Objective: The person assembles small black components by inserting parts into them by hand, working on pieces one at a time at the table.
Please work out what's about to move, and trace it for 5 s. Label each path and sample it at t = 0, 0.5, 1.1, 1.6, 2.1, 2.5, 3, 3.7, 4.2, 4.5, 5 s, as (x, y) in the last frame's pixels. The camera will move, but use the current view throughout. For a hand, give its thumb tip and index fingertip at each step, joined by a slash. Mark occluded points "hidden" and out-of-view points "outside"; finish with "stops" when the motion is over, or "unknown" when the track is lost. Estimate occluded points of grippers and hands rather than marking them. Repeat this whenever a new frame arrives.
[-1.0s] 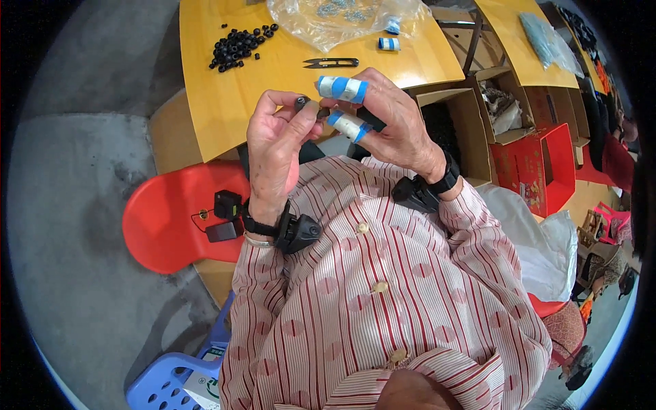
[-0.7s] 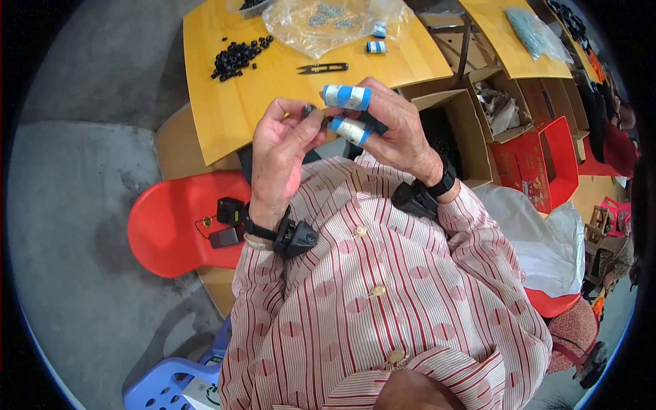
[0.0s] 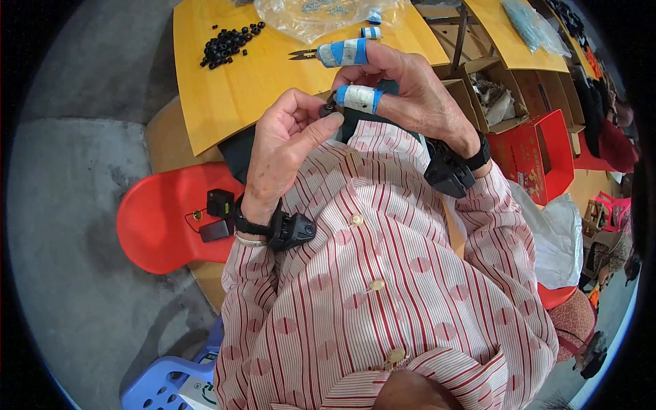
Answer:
small black plastic component: (327, 108) (327, 110) (327, 108) (327, 107) (344, 111) (350, 113) (360, 127) (366, 132) (366, 127) (342, 131) (353, 116)
left hand: (336, 122)/(324, 110) (335, 123)/(327, 106) (332, 117)/(327, 113) (323, 112)/(326, 110) (336, 115)/(342, 114) (343, 116)/(348, 115) (354, 126)/(359, 126) (344, 124)/(358, 130) (358, 126)/(359, 130) (334, 125)/(339, 123) (339, 116)/(346, 112)
right hand: (348, 95)/(328, 58) (348, 102)/(333, 73) (358, 102)/(335, 78) (354, 117)/(337, 77) (351, 125)/(345, 93) (359, 125)/(351, 98) (362, 140)/(363, 110) (362, 145)/(366, 115) (365, 140)/(366, 111) (346, 146)/(352, 116) (350, 131)/(343, 90)

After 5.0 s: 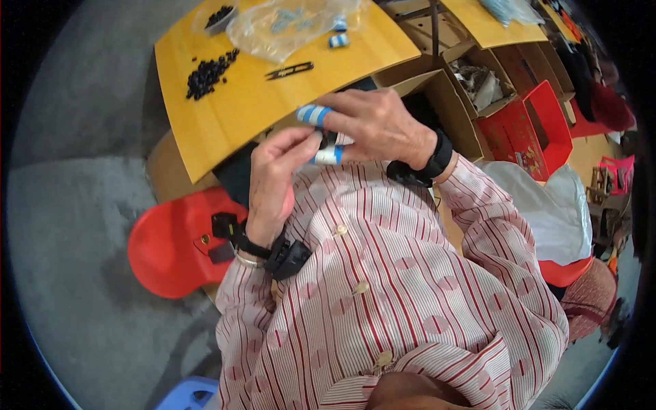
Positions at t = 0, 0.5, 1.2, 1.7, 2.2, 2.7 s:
small black plastic component: (325, 137) (324, 146) (332, 147) (333, 151) stops
left hand: (310, 141)/(318, 134) (313, 147)/(321, 139) (324, 157)/(330, 148) (324, 156)/(332, 150) (325, 159)/(328, 159) (324, 159)/(328, 161)
right hand: (325, 151)/(310, 114) (327, 157)/(310, 123) (335, 166)/(323, 133) (337, 166)/(320, 136) (337, 170)/(317, 136) (335, 171)/(322, 141)

